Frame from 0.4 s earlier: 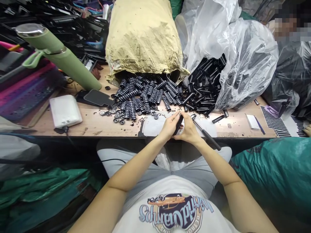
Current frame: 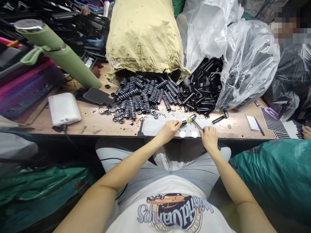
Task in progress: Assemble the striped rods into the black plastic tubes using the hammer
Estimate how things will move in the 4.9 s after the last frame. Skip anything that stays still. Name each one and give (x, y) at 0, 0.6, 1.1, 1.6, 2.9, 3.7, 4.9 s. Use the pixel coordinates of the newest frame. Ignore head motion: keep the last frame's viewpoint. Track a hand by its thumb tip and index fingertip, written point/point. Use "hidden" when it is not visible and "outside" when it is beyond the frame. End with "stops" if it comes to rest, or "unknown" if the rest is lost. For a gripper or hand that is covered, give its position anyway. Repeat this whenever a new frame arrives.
small hammer with yellow-green head: (200, 128) (194, 124) (199, 127) (201, 130) stops
striped rod: (177, 125) (174, 125) (182, 138) hidden hidden hidden hidden
black plastic tube: (181, 124) (174, 124) (181, 136) hidden hidden hidden hidden
striped rod: hidden hidden hidden (163, 97) (173, 122) (176, 124) (178, 121)
black plastic tube: hidden hidden hidden (188, 98) (177, 124) (178, 123) (180, 119)
left hand: (177, 126)/(183, 122) (186, 133)/(186, 122) (177, 108)/(175, 107) (168, 100)/(168, 97) (174, 109)/(178, 111) (180, 110)/(182, 110) (182, 121)/(181, 115)
right hand: (198, 130)/(201, 128) (190, 128)/(188, 133) (200, 126)/(201, 128) (181, 103)/(190, 89) (173, 138)/(176, 110) (174, 138)/(179, 107) (174, 134)/(179, 111)

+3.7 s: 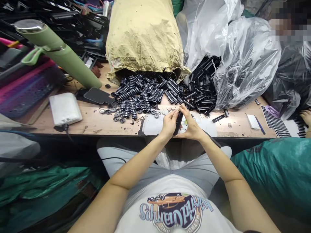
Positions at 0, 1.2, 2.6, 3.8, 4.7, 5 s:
small hammer with yellow-green head: (201, 129) (201, 129) (195, 125) hidden (203, 134) (203, 134)
striped rod: (177, 123) (178, 120) (182, 130) hidden hidden hidden
black plastic tube: (179, 122) (180, 119) (183, 130) hidden hidden hidden
striped rod: hidden hidden hidden (175, 111) (177, 125) (179, 123)
black plastic tube: hidden hidden hidden (182, 114) (180, 123) (181, 122)
left hand: (180, 109)/(182, 109) (183, 120)/(182, 114) (184, 124)/(184, 119) (182, 111)/(180, 113) (181, 110)/(182, 115) (182, 122)/(182, 114)
right hand: (174, 137)/(179, 107) (175, 133)/(180, 111) (197, 128)/(199, 131) (179, 123)/(181, 100) (174, 135)/(182, 110) (176, 130)/(181, 113)

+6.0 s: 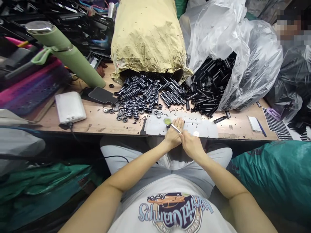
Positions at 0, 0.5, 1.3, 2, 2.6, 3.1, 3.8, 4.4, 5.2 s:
small hammer with yellow-green head: (179, 131) (199, 126) (197, 128) (197, 128) (197, 128) (199, 130) (182, 130) (196, 128) hidden
striped rod: (173, 126) (179, 151) hidden hidden hidden hidden hidden hidden hidden
black plastic tube: (173, 126) (179, 150) hidden hidden hidden hidden hidden hidden hidden
striped rod: hidden hidden hidden (175, 122) (177, 126) (178, 123) (172, 126) (172, 152) hidden
black plastic tube: hidden hidden (183, 108) (181, 121) (180, 123) (181, 121) (172, 125) (172, 151) hidden
striped rod: hidden hidden hidden hidden hidden hidden hidden (149, 98) (174, 113)
black plastic tube: hidden hidden hidden hidden (189, 103) (189, 103) (189, 103) (189, 103) (180, 114)
left hand: (184, 133)/(184, 122) (172, 108)/(171, 106) unknown
right hand: (182, 133)/(183, 136) (200, 128)/(202, 131) (185, 98)/(186, 96) (174, 136)/(182, 106) (175, 136)/(181, 111) (196, 130)/(200, 127) (184, 131)/(184, 132) (197, 123)/(198, 123) (176, 123)/(179, 103)

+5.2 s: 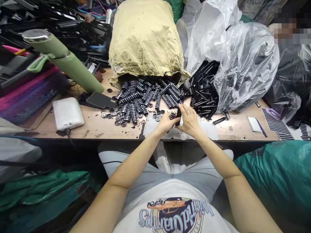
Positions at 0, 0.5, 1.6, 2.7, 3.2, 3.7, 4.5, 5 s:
striped rod: (173, 116) (172, 124) (176, 126) (171, 145) hidden hidden hidden hidden
black plastic tube: (178, 116) (179, 124) (180, 125) (171, 144) hidden hidden hidden hidden
striped rod: hidden hidden hidden hidden (161, 99) (176, 115) (168, 126) (177, 122)
black plastic tube: hidden hidden hidden hidden (197, 103) (184, 108) (190, 130) (190, 129)
left hand: (182, 117)/(177, 118) (174, 111)/(178, 113) (176, 128)/(180, 124) (169, 106)/(169, 103) (164, 102)/(164, 98) (183, 115)/(183, 114) (169, 131)/(167, 125) (181, 114)/(182, 115)
right hand: (175, 126)/(177, 105) (174, 138)/(180, 109) (202, 132)/(203, 134) (197, 126)/(199, 127) (192, 108)/(201, 96) (194, 106)/(186, 111) (185, 138)/(191, 121) (184, 140)/(193, 117)

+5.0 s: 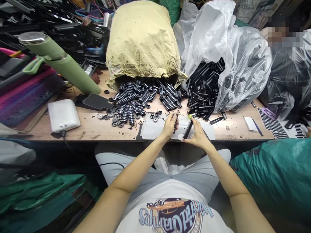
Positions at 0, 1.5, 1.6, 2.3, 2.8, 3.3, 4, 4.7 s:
small hammer with yellow-green head: (202, 129) (197, 134) (196, 134) (197, 129) (200, 135) stops
striped rod: (174, 123) (178, 129) (178, 129) (176, 148) hidden hidden hidden hidden
black plastic tube: (188, 129) (181, 127) (181, 128) (176, 147) hidden hidden hidden hidden
striped rod: hidden hidden hidden hidden (162, 92) (165, 97) (170, 126) (174, 130)
black plastic tube: hidden hidden hidden hidden hidden (183, 109) (179, 124) (177, 128)
left hand: (178, 115)/(179, 116) (177, 130)/(182, 127) (180, 133)/(183, 127) (176, 112)/(173, 109) (162, 95)/(162, 90) (170, 98)/(170, 96) (175, 111)/(178, 111) (179, 114)/(179, 121)
right hand: (181, 141)/(190, 117) (201, 137)/(199, 139) (199, 138)/(198, 142) (198, 132)/(201, 135) (204, 108)/(200, 106) (187, 106)/(188, 108) (174, 137)/(180, 109) (172, 141)/(177, 115)

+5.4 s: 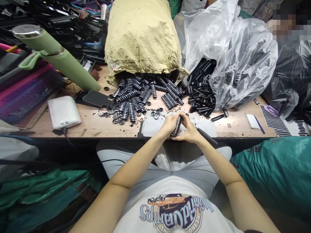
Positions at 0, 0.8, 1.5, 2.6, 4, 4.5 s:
small hammer with yellow-green head: (202, 133) (202, 133) (193, 126) (198, 128) stops
striped rod: (175, 127) (176, 123) (175, 123) (174, 137) stops
black plastic tube: (178, 126) (178, 121) (177, 122) (173, 137) stops
striped rod: (154, 91) (154, 91) (154, 91) (158, 90) (140, 119) (151, 124)
black plastic tube: hidden hidden hidden (196, 110) (176, 111) (176, 111)
left hand: (181, 113)/(181, 121) (177, 126)/(178, 118) (178, 129)/(179, 121) (156, 98)/(156, 93) (146, 111)/(148, 113) (158, 124)/(159, 118)
right hand: (173, 140)/(178, 113) (176, 133)/(181, 117) (192, 129)/(191, 133) (200, 110)/(200, 106) (154, 121)/(156, 118) (160, 122)/(156, 119)

